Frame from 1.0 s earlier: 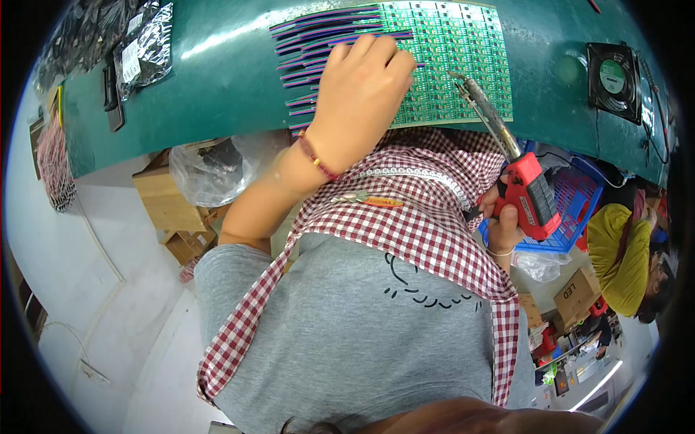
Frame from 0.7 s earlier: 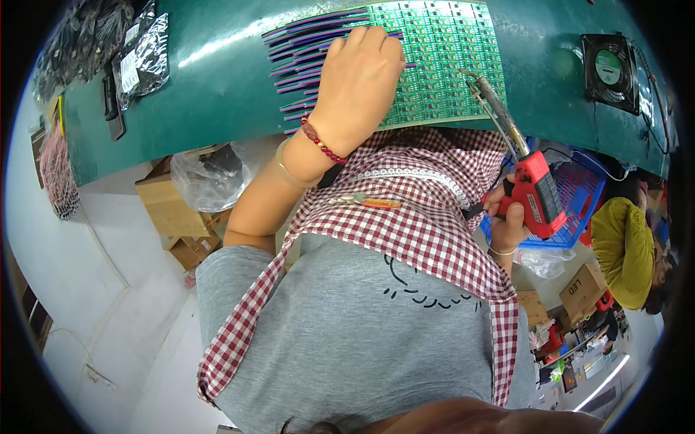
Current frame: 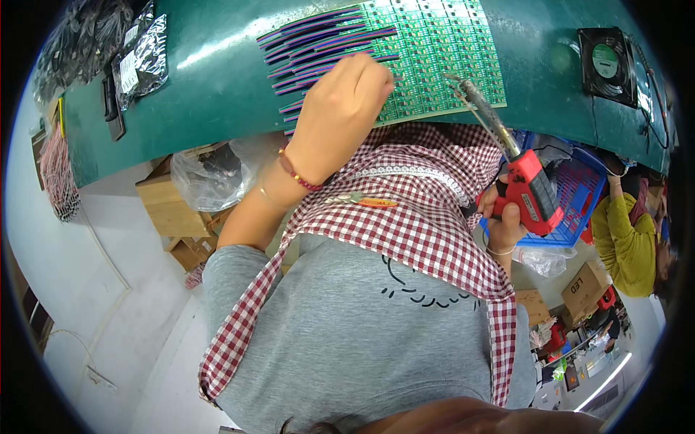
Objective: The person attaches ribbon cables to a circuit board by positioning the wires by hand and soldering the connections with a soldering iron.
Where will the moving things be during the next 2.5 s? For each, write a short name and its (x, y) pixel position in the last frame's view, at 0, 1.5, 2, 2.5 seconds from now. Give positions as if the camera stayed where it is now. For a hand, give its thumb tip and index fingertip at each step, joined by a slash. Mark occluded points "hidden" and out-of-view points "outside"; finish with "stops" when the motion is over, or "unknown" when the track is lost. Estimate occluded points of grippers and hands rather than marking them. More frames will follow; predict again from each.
red soldering iron gun: (525, 177) (486, 182) (485, 181) (481, 185)
left hand: (382, 86)/(379, 84) (378, 110)/(377, 107) stops
right hand: (512, 209)/(503, 171) (466, 213)/(466, 205) stops

